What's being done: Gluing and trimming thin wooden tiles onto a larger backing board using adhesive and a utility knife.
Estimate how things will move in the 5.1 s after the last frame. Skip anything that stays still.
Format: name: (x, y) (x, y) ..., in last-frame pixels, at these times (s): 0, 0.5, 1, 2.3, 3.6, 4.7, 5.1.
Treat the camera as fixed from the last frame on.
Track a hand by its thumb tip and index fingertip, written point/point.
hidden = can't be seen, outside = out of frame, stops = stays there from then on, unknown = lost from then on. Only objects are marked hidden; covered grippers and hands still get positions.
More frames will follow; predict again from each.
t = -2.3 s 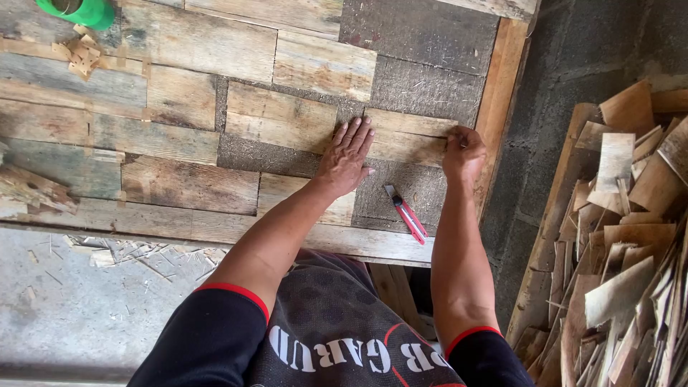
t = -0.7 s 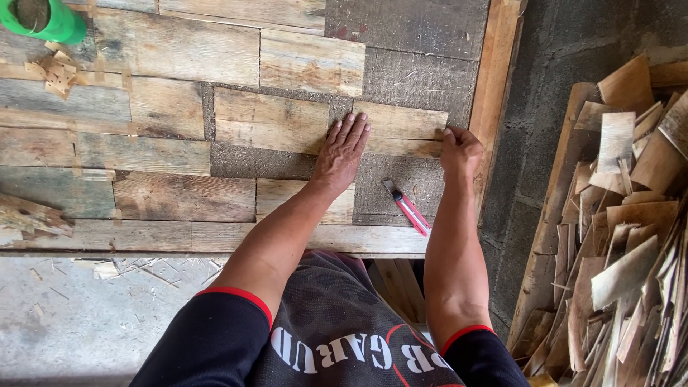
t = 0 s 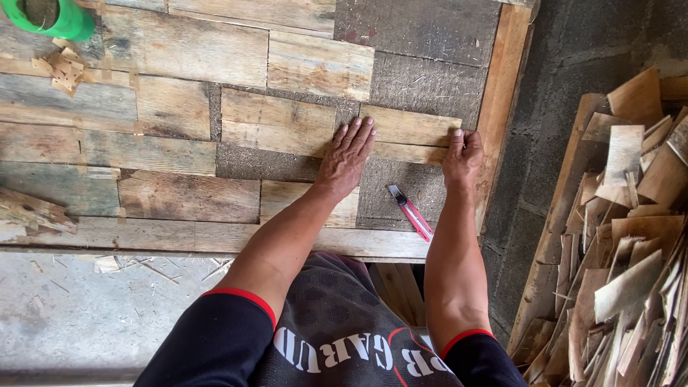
thin wooden tile with lengthwise crack: (410, 134) (416, 122) (402, 17) (383, 3) stops
left hand: (354, 153)/(375, 127) (368, 147)/(367, 111) (305, 54)/(318, 20) (316, 10)/outside stops
right hand: (457, 127)/(451, 132) (466, 113)/(463, 121) (451, 11)/(447, 24) outside/(431, 6) (430, 7)/outside (419, 14)/outside (419, 17)/outside

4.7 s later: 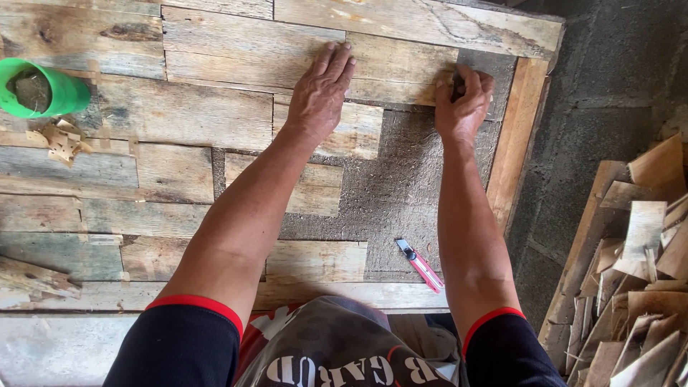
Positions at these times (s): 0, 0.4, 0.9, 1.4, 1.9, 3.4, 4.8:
left hand: (329, 83)/(353, 58) (331, 82)/(354, 59) (324, 78)/(346, 40) (338, 86)/(342, 39) (336, 87)/(350, 68) (389, 88)/(409, 59) (401, 96)/(410, 57)
right hand: (443, 87)/(456, 72) (442, 85)/(455, 67) (451, 94)/(461, 77) (442, 105)/(450, 97) (442, 105)/(448, 96) (446, 91)/(456, 84) (450, 90)/(461, 76)

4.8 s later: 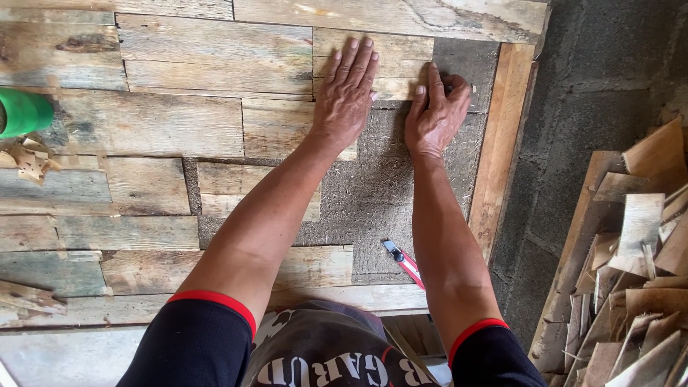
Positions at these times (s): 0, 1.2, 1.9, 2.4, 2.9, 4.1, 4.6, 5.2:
red utility knife: (405, 263) (405, 263) (405, 263) (405, 263) (405, 263) (433, 220) (440, 116) (433, 106)
left hand: (374, 90)/(376, 48) (372, 86)/(377, 45) (375, 86)/(377, 44) (374, 87)/(377, 45) (369, 87)/(377, 47) (403, 89)/(427, 63) (399, 86)/(430, 69) (393, 84)/(429, 79)
right hand: (424, 81)/(435, 65) (432, 88)/(435, 78) (430, 93)/(431, 80) (442, 91)/(435, 75) (457, 99)/(448, 83) (434, 236)/(442, 230) (451, 137)/(464, 104) (443, 129)/(451, 100)

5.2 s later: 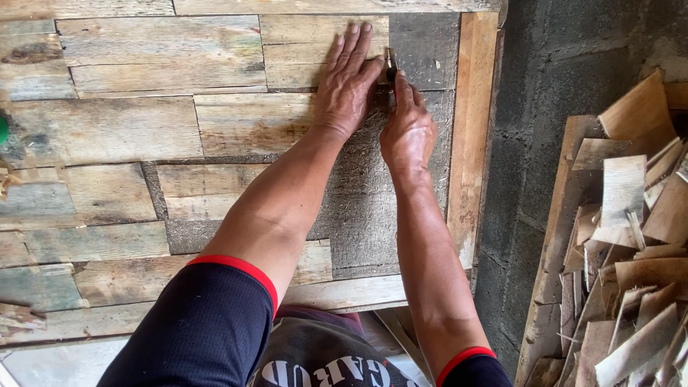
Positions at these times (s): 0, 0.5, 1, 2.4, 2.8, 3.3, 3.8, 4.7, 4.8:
red utility knife: (391, 83) (391, 82) (391, 87) (391, 74) (390, 85) (397, 115) (394, 73) (404, 115) (407, 94)
left hand: (347, 64)/(383, 55) (351, 65)/(382, 57) (351, 67)/(376, 62) (354, 67)/(382, 52) (371, 70)/(381, 59) (362, 64)/(371, 72) (365, 69)/(375, 62) (370, 67)/(376, 62) (354, 64)/(382, 52)
right hand: (400, 104)/(403, 73) (403, 107)/(404, 71) (412, 123)/(400, 80) (407, 96)/(401, 68) (410, 108)/(397, 81) (415, 133)/(415, 106) (411, 93)/(405, 63) (411, 130)/(402, 114) (415, 109)/(410, 84)

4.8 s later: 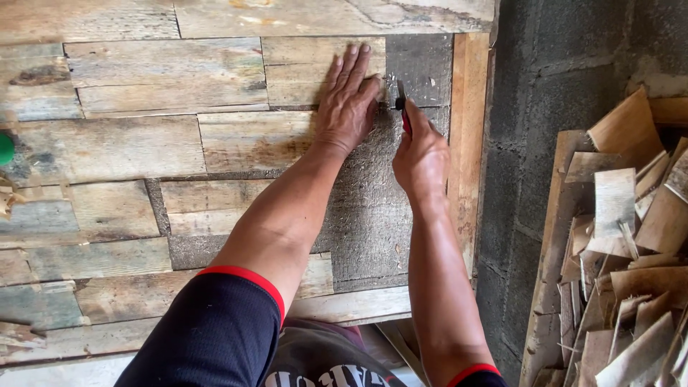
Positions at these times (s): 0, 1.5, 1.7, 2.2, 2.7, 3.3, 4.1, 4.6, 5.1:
red utility knife: (404, 112) (394, 101) (391, 101) (401, 142) (391, 211) (391, 211) (391, 211) (387, 213) (396, 217)
left hand: (353, 82)/(380, 71) (350, 89)/(378, 76) (353, 88)/(376, 79) (369, 95)/(372, 87) (367, 87)/(377, 79) (363, 88)/(373, 85) (359, 79)/(382, 63) (366, 96)/(396, 69) (210, 155)/(190, 138)
right hand: (412, 125)/(407, 101) (408, 116)/(403, 90) (406, 121)/(399, 92) (420, 152)/(403, 131) (419, 159)/(414, 163) (413, 142)/(383, 125) (411, 131)/(401, 129) (383, 206)/(389, 203) (322, 175)/(325, 155)

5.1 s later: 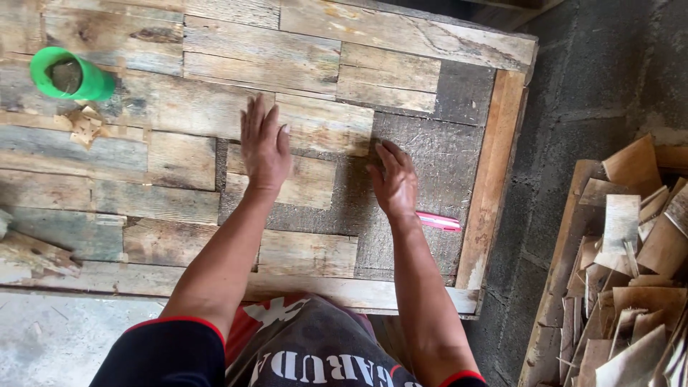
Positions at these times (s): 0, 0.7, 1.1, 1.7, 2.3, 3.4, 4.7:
red utility knife: (430, 220) (430, 220) (430, 220) (425, 223) (318, 104) (288, 91) (311, 90)
left hand: (284, 124)/(277, 102) (286, 140)/(279, 116) (273, 110)/(235, 84) (270, 107)/(217, 82) stops
right hand: (374, 163)/(381, 146) (361, 159)/(372, 134) (406, 211)/(417, 191) (415, 221)/(421, 216) (318, 97)/(314, 93) (301, 84)/(288, 84) (319, 76)/(303, 76)

